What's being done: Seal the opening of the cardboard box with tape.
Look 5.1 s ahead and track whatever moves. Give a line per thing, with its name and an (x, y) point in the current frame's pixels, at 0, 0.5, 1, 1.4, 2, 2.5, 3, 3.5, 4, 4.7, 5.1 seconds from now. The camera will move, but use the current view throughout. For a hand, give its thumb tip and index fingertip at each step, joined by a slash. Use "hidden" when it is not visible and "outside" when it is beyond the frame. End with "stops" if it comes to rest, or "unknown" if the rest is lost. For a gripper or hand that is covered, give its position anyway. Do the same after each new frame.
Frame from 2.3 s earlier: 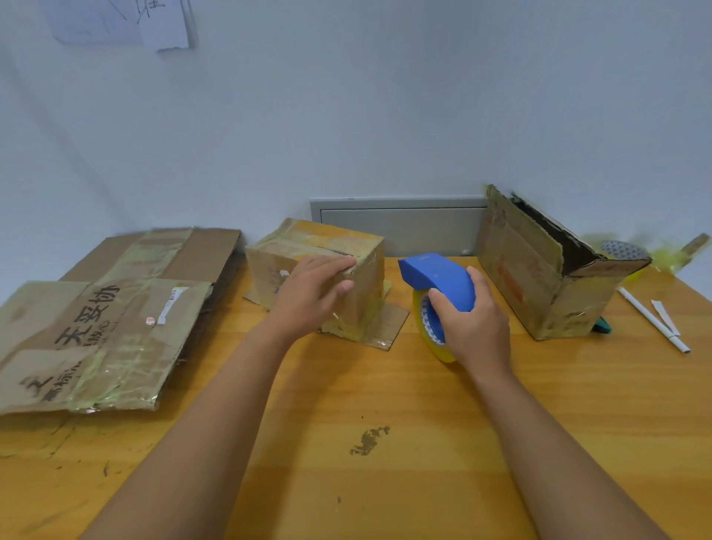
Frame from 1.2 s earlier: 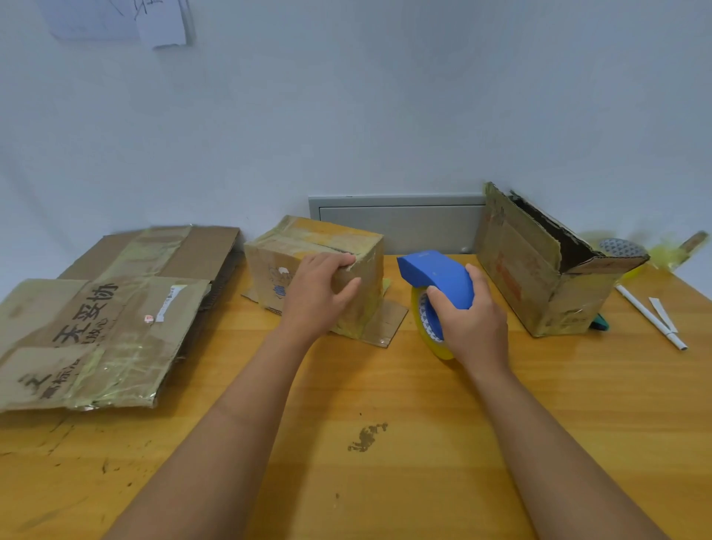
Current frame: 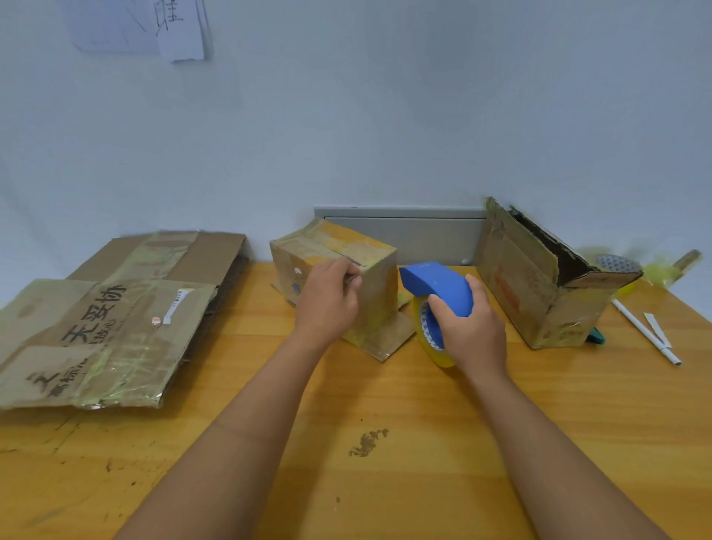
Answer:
small taped cardboard box: (336, 283) (335, 283) (329, 286) (331, 297) (344, 299) (350, 287) (360, 275) (359, 285) (338, 252) (318, 282) (318, 293)
blue tape dispenser with yellowish tape roll: (438, 310) (444, 310) (467, 364) (500, 387) (495, 391) stops
left hand: (356, 276)/(358, 276) (344, 272)/(350, 272) (333, 284)/(337, 286) (374, 317)/(360, 280) (300, 262)/(263, 242) (274, 260)/(279, 263) (291, 277)/(293, 280) (286, 272)/(287, 284) (272, 275)/(263, 277) (368, 300)/(310, 259) (350, 322)/(292, 269)
right hand: (434, 295)/(468, 275) (440, 298)/(469, 280) (429, 372)/(454, 320) (442, 396)/(468, 359) (371, 272)/(392, 271) (397, 255)/(405, 278) (415, 265)/(415, 283) (414, 271)/(420, 286) (388, 276)/(389, 290) (371, 315)/(379, 303) (385, 261)/(390, 259)

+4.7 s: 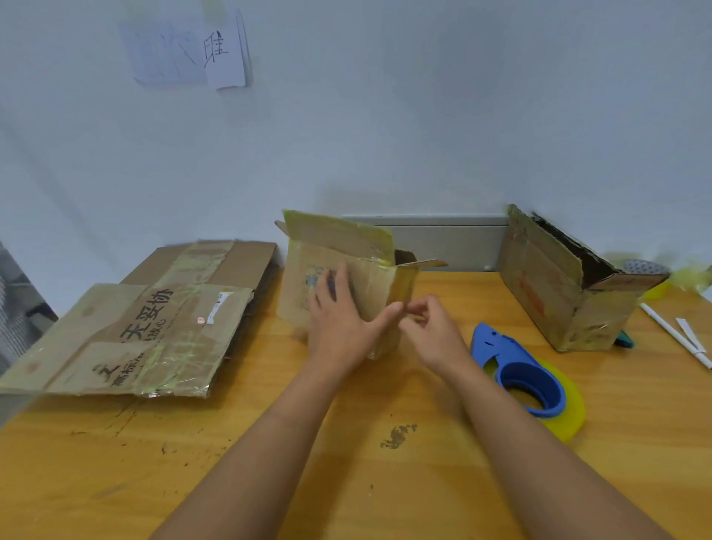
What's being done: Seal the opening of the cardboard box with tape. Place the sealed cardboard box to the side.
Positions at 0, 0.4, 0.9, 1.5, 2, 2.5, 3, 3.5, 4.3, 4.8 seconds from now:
small taped cardboard box: (345, 287) (345, 298) (400, 282) (470, 274) (499, 270) (506, 271) stops
large cardboard box with black Chinese print: (158, 315) (158, 315) (158, 315) (158, 315) (158, 315) (158, 315) (158, 315) (158, 315) (169, 313) (167, 274)
left hand: (396, 301)/(341, 264) (379, 323)/(324, 273) (403, 306)/(378, 271) (480, 284)/(458, 261) (508, 276)/(484, 261) (473, 300)/(458, 276) (423, 336)/(413, 317) (347, 353)/(337, 328) (177, 388)/(185, 343) (130, 322)/(138, 283)
right hand: (398, 316)/(406, 305) (412, 265)/(416, 264) (434, 264)/(458, 249) (514, 277)/(549, 267) (504, 327)/(539, 290) (491, 371)/(503, 348) (484, 414)/(489, 374) (373, 382)/(389, 322) (232, 383)/(229, 336) (253, 349)/(251, 297)

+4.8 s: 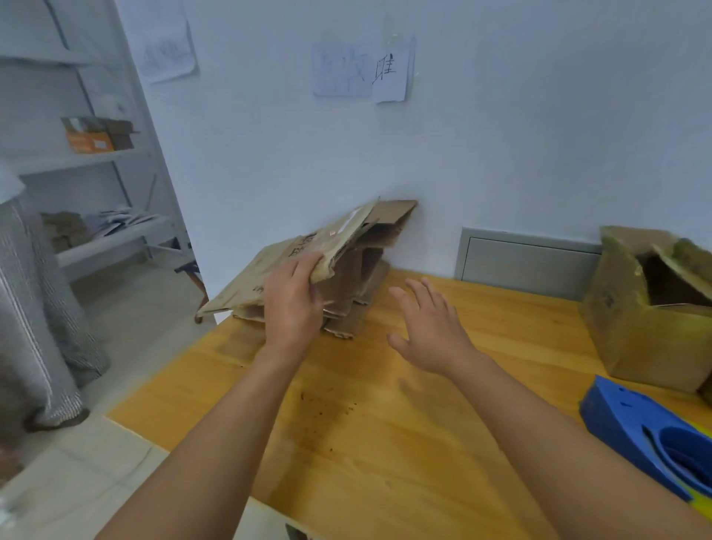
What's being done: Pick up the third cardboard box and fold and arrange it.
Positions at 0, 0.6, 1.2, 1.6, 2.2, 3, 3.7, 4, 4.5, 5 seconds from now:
large cardboard box with black Chinese print: (311, 254) (352, 224) (402, 227) (386, 280) (393, 312) (443, 309) (457, 277) (461, 284) (463, 296) (470, 299)
small flattened cardboard box: (352, 312) (392, 328) (377, 354) stops
left hand: (307, 285)/(318, 255) (344, 224)/(353, 226) (371, 212)/(366, 212) (276, 208)/(257, 194) (352, 223)/(292, 199) (404, 273)/(390, 241) (433, 268)/(433, 259) (433, 267)/(438, 270) (428, 257)/(445, 269) (433, 256)/(452, 254)
right hand: (389, 329)/(392, 285) (420, 339)/(432, 283) (478, 296)/(514, 256) (518, 244)/(566, 232) (514, 264)/(564, 227) (570, 294)/(596, 280) (566, 297)/(649, 268) (572, 302)/(639, 266) (573, 286)/(621, 257) (567, 286)/(625, 257)

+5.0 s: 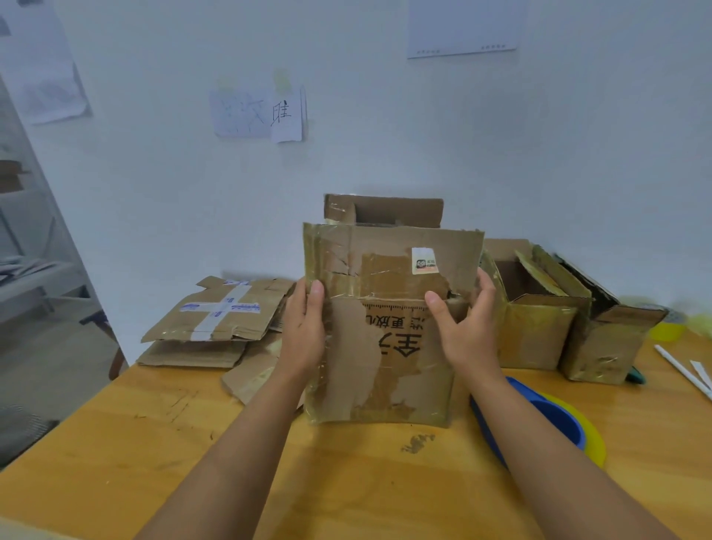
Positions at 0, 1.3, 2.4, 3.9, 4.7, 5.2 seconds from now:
large cardboard box with black Chinese print: (387, 315) (386, 327) (382, 322) (382, 324) (383, 370) (387, 369)
left hand: (316, 280)/(334, 277) (341, 253)/(333, 212) (339, 270)/(343, 260) (339, 264)/(336, 258) (343, 309)/(342, 303) (404, 335)/(384, 316)
right hand: (429, 294)/(471, 266) (412, 306)/(427, 286) (423, 271)/(425, 255) (427, 274)/(439, 253) (424, 319)/(428, 302) (424, 318)/(431, 305)

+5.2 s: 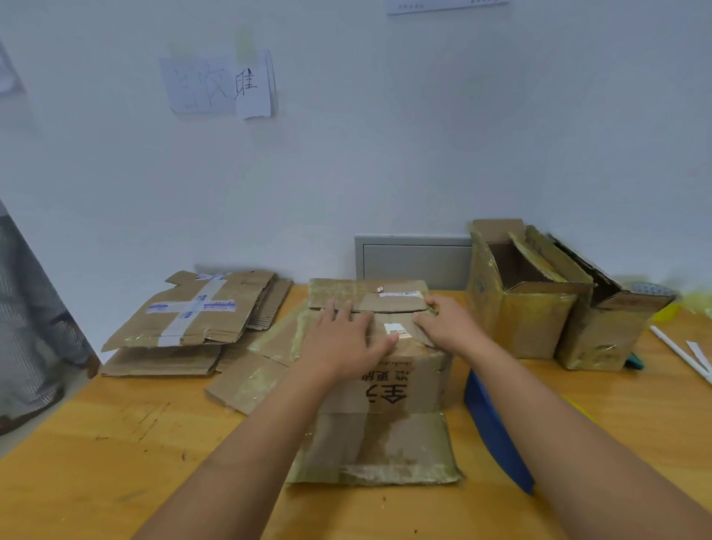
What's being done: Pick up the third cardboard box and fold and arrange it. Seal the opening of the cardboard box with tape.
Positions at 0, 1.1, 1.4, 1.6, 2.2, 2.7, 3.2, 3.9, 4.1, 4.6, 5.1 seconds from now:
blue tape dispenser with yellowish tape roll: (514, 431) (535, 428) (515, 341) (444, 308) (407, 305) (395, 292) (398, 293) (390, 292) (390, 288) (384, 284) (382, 279)
left hand: (393, 334)/(370, 311) (394, 345)/(385, 317) (396, 341)/(385, 313) (386, 335)/(368, 297) (335, 291)/(340, 272) (321, 258)/(346, 269) (334, 274)/(349, 285) (336, 297)/(342, 292) (333, 291)/(335, 285) (332, 285)/(336, 286) (325, 288)/(325, 286)
right hand: (414, 311)/(421, 296) (495, 438)/(517, 383) (482, 354)/(508, 318) (430, 322)/(445, 280) (401, 320)/(403, 277) (405, 267)/(402, 252) (412, 273)/(406, 251) (406, 279)/(402, 251) (403, 274)/(401, 246) (396, 269)/(394, 242) (392, 259)/(388, 237)

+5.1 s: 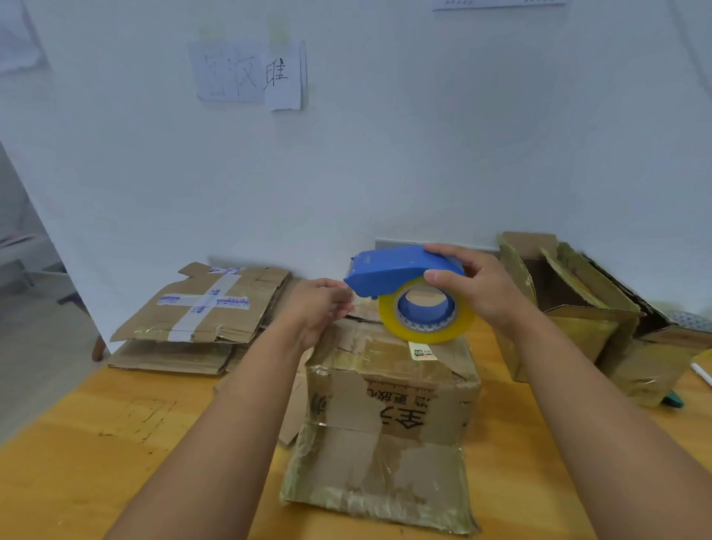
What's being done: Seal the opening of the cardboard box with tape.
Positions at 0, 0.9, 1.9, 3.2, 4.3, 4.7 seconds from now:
blue tape dispenser with yellowish tape roll: (415, 293) (403, 293) (387, 298) (386, 297) (441, 306) (444, 305)
left hand: (347, 295)/(348, 293) (315, 300)/(318, 301) (321, 330)/(320, 333) (354, 348)/(348, 303) (375, 327)/(374, 293) (375, 328)/(381, 311)
right hand: (426, 272)/(422, 247) (409, 270)/(401, 251) (384, 272)/(379, 252) (394, 266)/(389, 246) (444, 268)/(442, 253) (447, 263)/(444, 253)

